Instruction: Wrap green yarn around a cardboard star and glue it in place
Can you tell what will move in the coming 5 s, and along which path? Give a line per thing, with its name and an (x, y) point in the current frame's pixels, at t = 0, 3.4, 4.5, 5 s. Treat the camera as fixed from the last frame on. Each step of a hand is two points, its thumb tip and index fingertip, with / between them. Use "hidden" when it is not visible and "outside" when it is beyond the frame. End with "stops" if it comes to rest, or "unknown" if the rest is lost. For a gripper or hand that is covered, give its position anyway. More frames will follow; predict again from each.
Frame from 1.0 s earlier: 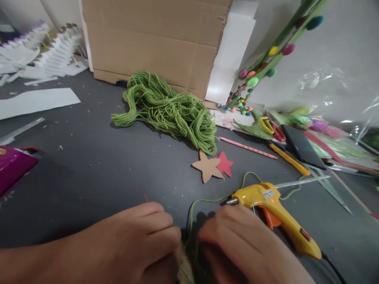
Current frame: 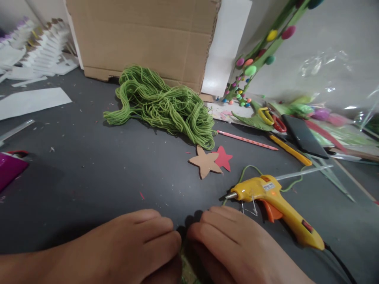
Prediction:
left hand: (174, 256)/(178, 265) (184, 256)/(166, 278) (189, 266)/(171, 281) (183, 262)/(202, 279)

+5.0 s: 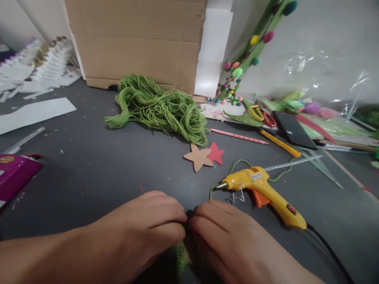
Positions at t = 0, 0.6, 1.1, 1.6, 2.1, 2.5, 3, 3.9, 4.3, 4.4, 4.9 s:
yarn-wrapped green cardboard star: (185, 254) (185, 253) (186, 245) (186, 248) (186, 248) (186, 248) (186, 248) (176, 192) stops
yellow hot glue gun: (262, 188) (262, 188) (262, 188) (262, 188) (262, 188) (262, 188) (262, 188) (286, 172) (248, 174) (246, 182) (251, 182)
loose strand of green yarn: (211, 193) (211, 191) (201, 204) stops
left hand: (175, 236)/(192, 250) (175, 240)/(183, 251) (168, 219)/(178, 229) (162, 200)/(145, 225) (160, 187)/(148, 209) (160, 182)/(148, 204) (157, 192)/(146, 212) (168, 204)/(181, 187) (162, 195)/(176, 182) (165, 195)/(179, 185) (165, 193)/(186, 180)
right hand: (203, 230)/(194, 243) (194, 227)/(192, 240) (225, 208)/(199, 200) (249, 190)/(224, 184) unknown

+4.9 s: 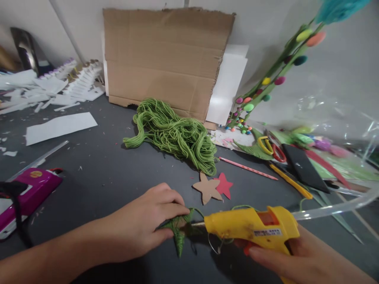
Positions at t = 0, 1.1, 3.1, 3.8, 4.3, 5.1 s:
yarn-wrapped green cardboard star: (180, 226) (180, 225) (180, 225) (181, 222) (178, 211) (181, 230)
yellow hot glue gun: (261, 231) (242, 233) (246, 243) (301, 277) (287, 262) (254, 256)
loose strand of green yarn: (240, 207) (240, 207) (240, 207) (240, 207) (240, 207) (296, 230)
left hand: (173, 229)/(195, 218) (169, 229)/(186, 211) (170, 228)/(181, 212) (172, 236)/(179, 214) (174, 228)/(178, 204) (172, 247)/(173, 231)
right hand: (244, 244)/(234, 227) (221, 240)/(213, 229) (229, 246)/(217, 234) outside/(274, 278) (281, 273)/outside (185, 214)/(186, 220)

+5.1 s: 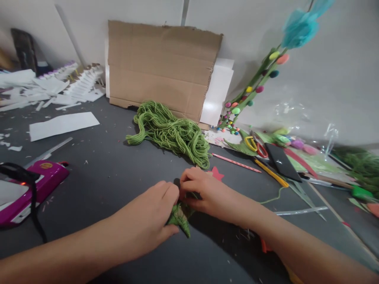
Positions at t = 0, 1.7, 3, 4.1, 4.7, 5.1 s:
yarn-wrapped green cardboard star: (181, 215) (158, 254) (157, 249) stops
loose strand of green yarn: (269, 200) (219, 205) (212, 201) (218, 203) (224, 208) (225, 209)
left hand: (174, 225)/(175, 211) (141, 265)/(155, 251) (143, 265)/(155, 244) (145, 230)/(143, 240) (144, 231)/(142, 241) (140, 240)/(151, 233)
right hand: (185, 199)/(185, 203) (152, 230)/(157, 237) (162, 238)/(158, 249) (160, 233)/(162, 243) (159, 232)/(160, 242) (168, 230)/(161, 237)

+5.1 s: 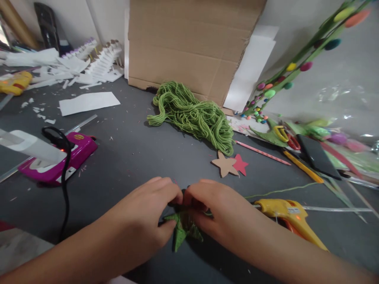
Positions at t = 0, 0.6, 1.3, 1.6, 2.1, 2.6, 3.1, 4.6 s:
yarn-wrapped green cardboard star: (185, 222) (188, 220) (190, 198) stops
loose strand of green yarn: (266, 193) (281, 192) (280, 191) (280, 190) (281, 190) (279, 191) stops
left hand: (168, 212)/(178, 208) (173, 206)/(197, 200) (179, 190)/(188, 189) (177, 188)/(191, 187) (178, 190)/(190, 189) (181, 191)/(188, 191) (180, 191)/(188, 192) (186, 205)/(185, 190)
right hand: (195, 208)/(189, 213) (210, 199)/(202, 201) (207, 189)/(200, 190) (211, 188)/(201, 187) (206, 185)/(198, 186) (206, 188)/(201, 194) (204, 190)/(198, 195) (198, 187)/(197, 188)

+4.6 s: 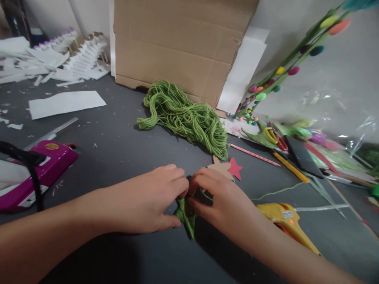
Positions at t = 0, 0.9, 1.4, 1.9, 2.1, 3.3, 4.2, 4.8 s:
yarn-wrapped green cardboard star: (187, 211) (190, 210) (200, 212) (207, 216) (208, 216) (199, 204) stops
yellow hot glue gun: (285, 220) (285, 220) (285, 220) (295, 224) (296, 211) (263, 211) (255, 210) (256, 211)
loose strand of green yarn: (269, 194) (278, 189) stops
left hand: (181, 221)/(180, 204) (185, 229)/(185, 203) (192, 227)/(192, 205) (195, 235)/(199, 205) (197, 235)/(200, 200) (191, 210)/(198, 196) stops
right hand: (194, 198)/(193, 200) (239, 184)/(221, 181) (306, 238)/(309, 236) (317, 247)/(297, 233) (298, 239)/(282, 226) (242, 220)/(232, 202) (237, 223)/(227, 207) (243, 230)/(229, 220)

